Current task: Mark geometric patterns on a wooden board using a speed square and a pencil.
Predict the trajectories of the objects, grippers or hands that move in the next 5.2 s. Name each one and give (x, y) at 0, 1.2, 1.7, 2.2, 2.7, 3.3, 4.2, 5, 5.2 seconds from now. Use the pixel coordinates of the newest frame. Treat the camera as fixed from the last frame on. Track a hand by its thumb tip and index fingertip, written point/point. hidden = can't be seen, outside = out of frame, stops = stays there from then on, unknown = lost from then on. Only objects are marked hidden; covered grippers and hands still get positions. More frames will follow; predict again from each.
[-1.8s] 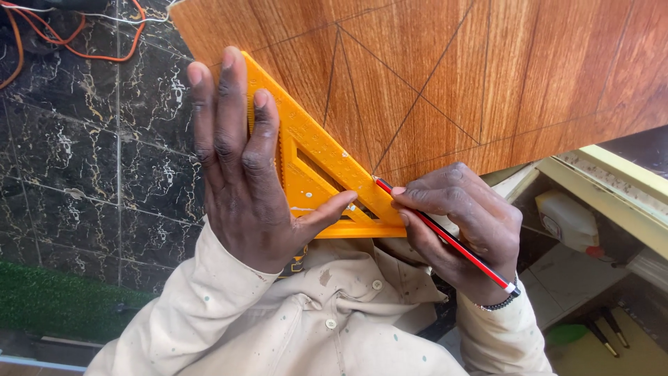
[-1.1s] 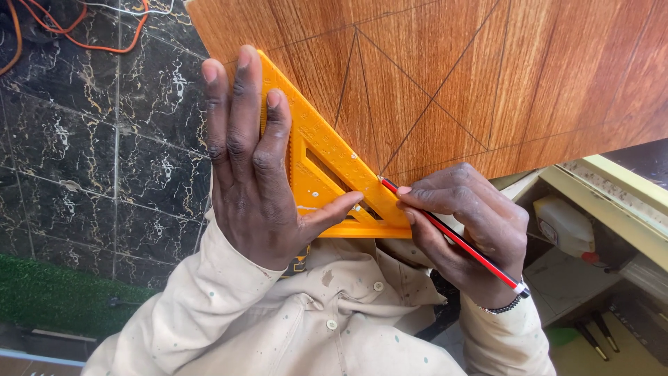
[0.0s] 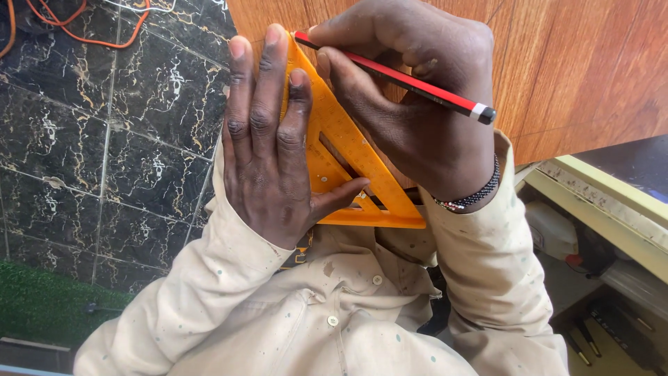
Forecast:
orange speed square: (334, 162) (334, 168) (334, 169) (329, 174) (330, 186) (292, 181) (243, 165) (483, 222) (499, 198)
red and black pencil: (394, 75) (448, 218) (433, 188) (388, 116) (533, 232) (591, 265) (639, 292) (578, 303) (569, 287)
wooden board with pencil lines: (532, 57) (532, 57) (532, 57) (532, 57) (532, 57) (532, 57) (530, 91) (514, 93) (514, 93)
left hand: (367, 185)/(298, 76) (384, 182)/(300, 82) (378, 183)/(304, 77) (369, 197)/(298, 81) (370, 207)/(282, 85) (324, 171)/(201, 78) (261, 132)/(123, 13) (523, 208)/(517, 121) (547, 189)/(540, 98)
right hand: (320, 45)/(313, 41) (402, 187)/(405, 182) (379, 149)/(384, 152) (336, 80)/(331, 90) (544, 230)/(543, 185) outside (656, 249)/(642, 240) (563, 287)/(563, 258) (556, 267)/(560, 249)

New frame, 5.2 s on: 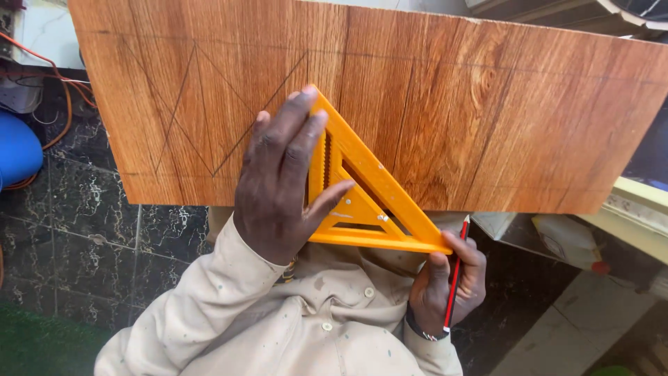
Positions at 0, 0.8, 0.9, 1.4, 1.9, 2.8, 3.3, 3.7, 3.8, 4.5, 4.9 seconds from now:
orange speed square: (353, 193) (348, 163) (348, 164) (346, 163) (346, 161) (356, 146) (354, 148) (354, 144) (353, 143) (346, 152) (343, 158)
red and black pencil: (456, 274) (440, 241) (441, 242) (443, 242) (444, 238) (473, 240) (462, 216) (459, 210) (458, 209) (437, 176) (391, 80)
left hand: (354, 178)/(317, 112) (349, 151)/(317, 95) (349, 151)/(317, 93) (362, 159)/(320, 89) (375, 161)/(319, 86) (394, 173)/(326, 80) (395, 175)/(326, 81) (391, 171)/(324, 79) (392, 170)/(324, 79) (395, 166)/(318, 81) (382, 177)/(313, 80)
right hand: (438, 255)/(452, 241) (421, 228)/(428, 211) (421, 228)/(428, 211) (421, 231)/(427, 216) (420, 225)/(427, 212) (469, 252)/(459, 210) (429, 192)/(421, 185) (425, 185)/(419, 180) (424, 184)/(418, 179) (397, 146)/(394, 145) (340, 57)/(334, 63)

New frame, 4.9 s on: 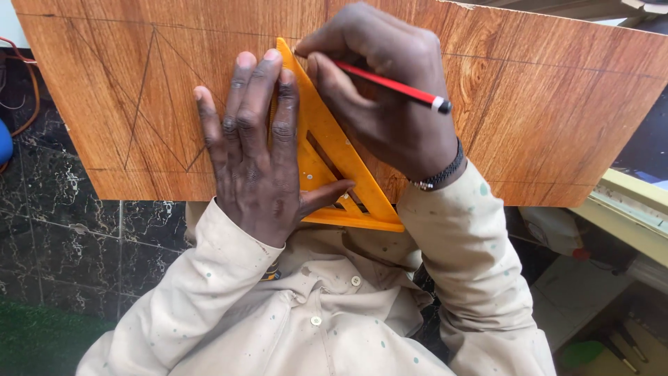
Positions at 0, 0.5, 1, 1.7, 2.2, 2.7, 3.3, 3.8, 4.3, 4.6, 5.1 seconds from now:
orange speed square: (322, 164) (317, 163) (319, 162) (317, 168) (311, 188) (392, 191) (390, 167) (375, 139) (372, 134) (370, 133) (369, 129)
red and black pencil: (373, 79) (373, 67) (421, 172) (440, 220) (425, 261) (544, 173) (424, 241) (418, 217) (414, 212) stops
left hand: (364, 185)/(285, 76) (365, 181)/(285, 74) (375, 176)/(283, 78) (368, 190)/(279, 76) (342, 201)/(254, 113) (337, 254)/(298, 203) (345, 254)/(348, 213) (315, 230)/(326, 191) (310, 228)/(320, 187) stops
right hand: (312, 53)/(306, 59) (316, 44)/(297, 49) (365, 145)/(362, 144) (395, 194)/(388, 192) (393, 240)/(410, 221) (511, 149)/(519, 129) (403, 220)/(429, 210) (401, 185)/(435, 168) (399, 183)/(433, 166) (399, 180)/(427, 168) (401, 177)/(426, 165)

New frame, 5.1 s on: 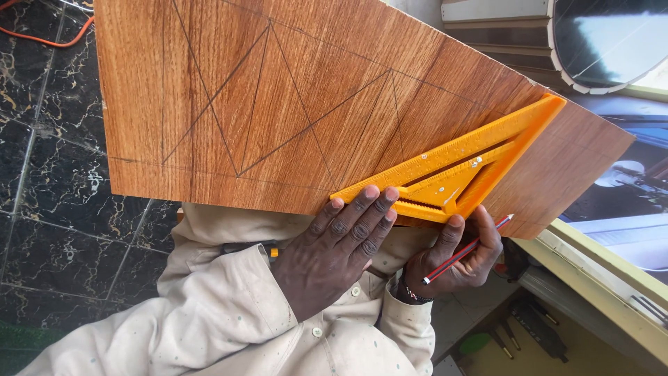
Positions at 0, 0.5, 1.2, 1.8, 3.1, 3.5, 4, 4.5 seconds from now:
orange speed square: (449, 173) (452, 163) (452, 157) (449, 149) (200, 63) (227, 109) (261, 185) (280, 221)
red and black pencil: (468, 249) (474, 240) (546, 253) (620, 128) hidden (555, 257) (581, 211) (614, 151)
wooden board with pencil lines: (376, 131) (376, 131) (376, 131) (376, 131) (381, 99) (392, 81) (418, 119) (435, 112)
left hand: (368, 246)/(393, 212) (367, 246)/(396, 207) (370, 246)/(397, 202) (378, 246)/(398, 198) (158, 88)/(163, 57) (209, 107)/(200, 63) (259, 191)/(243, 58) (280, 220)/(268, 213)
right hand: (463, 220)/(478, 213) (472, 208)/(488, 205) (537, 221)/(572, 205) (563, 114)/(531, 103) (548, 272)/(529, 243) (568, 228)/(556, 213) (569, 197)/(550, 206) (630, 122)/(631, 99)

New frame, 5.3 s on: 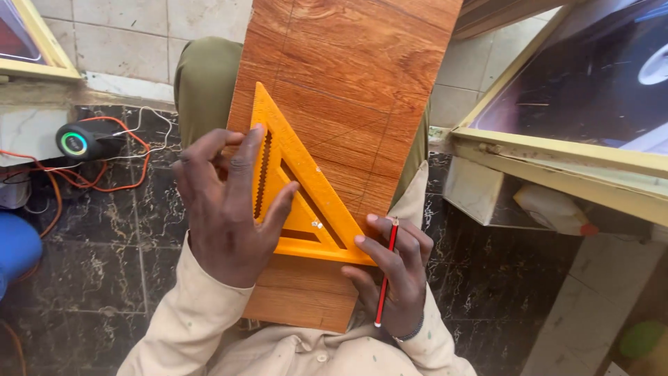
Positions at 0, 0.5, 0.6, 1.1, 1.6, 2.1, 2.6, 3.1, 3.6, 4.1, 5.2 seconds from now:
orange speed square: (295, 202) (300, 198) (302, 198) (301, 194) (304, 193) (311, 187) (316, 181) (315, 177) (312, 169) (307, 173) (298, 172)
red and black pencil: (387, 272) (397, 281) (398, 282) (400, 279) (404, 277) (417, 264) (419, 253) (421, 236) (416, 221) (415, 215) (330, 64)
left hand: (293, 178)/(253, 124) (305, 179)/(278, 110) (306, 178)/(279, 110) (309, 173)/(278, 108) (310, 173)/(279, 108) (343, 191)/(281, 103) (353, 199)/(281, 103) (353, 197)/(282, 104) (353, 191)/(280, 99) (348, 193)/(272, 103) (339, 187)/(262, 99)
right hand: (350, 270)/(362, 241) (369, 260)/(369, 255) (371, 260)/(371, 256) (371, 261)/(373, 258) (376, 259)/(377, 259) (386, 251)/(391, 244) (394, 252)/(396, 230) (396, 222)/(393, 212) (389, 208)/(384, 201) (383, 199)/(378, 196) (281, 55)/(285, 70)

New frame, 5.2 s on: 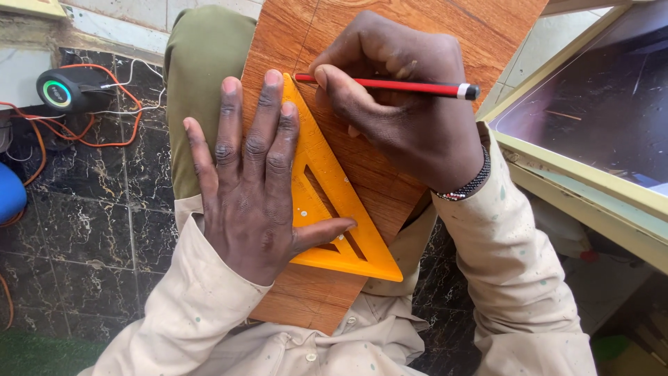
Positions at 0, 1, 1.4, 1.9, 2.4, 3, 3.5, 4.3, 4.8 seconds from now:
orange speed square: (322, 206) (318, 212) (322, 213) (324, 225) (315, 228) (375, 223) (640, 212) outside (608, 128)
red and black pencil: (386, 86) (447, 249) (455, 259) (421, 179) (426, 297) (480, 298) (544, 343) (580, 294) (604, 262)
wooden board with pencil lines: (360, 120) (360, 120) (360, 120) (360, 120) (360, 120) (352, 139) (333, 139) (316, 91) (247, 168)
left hand: (366, 225)/(287, 110) (366, 234)/(282, 116) (368, 235)/(286, 117) (366, 243)/(284, 123) (353, 234)/(273, 121) (172, 343)/(193, 296) (48, 326)/(128, 275) outside (43, 334)/outside
right hand: (323, 65)/(325, 85) (394, 227)/(394, 231) (404, 236)/(401, 243) (368, 163)/(371, 173) (400, 282)/(401, 260) (479, 278)/(461, 259) (582, 319)/(559, 250) outside (632, 224)/(616, 205)

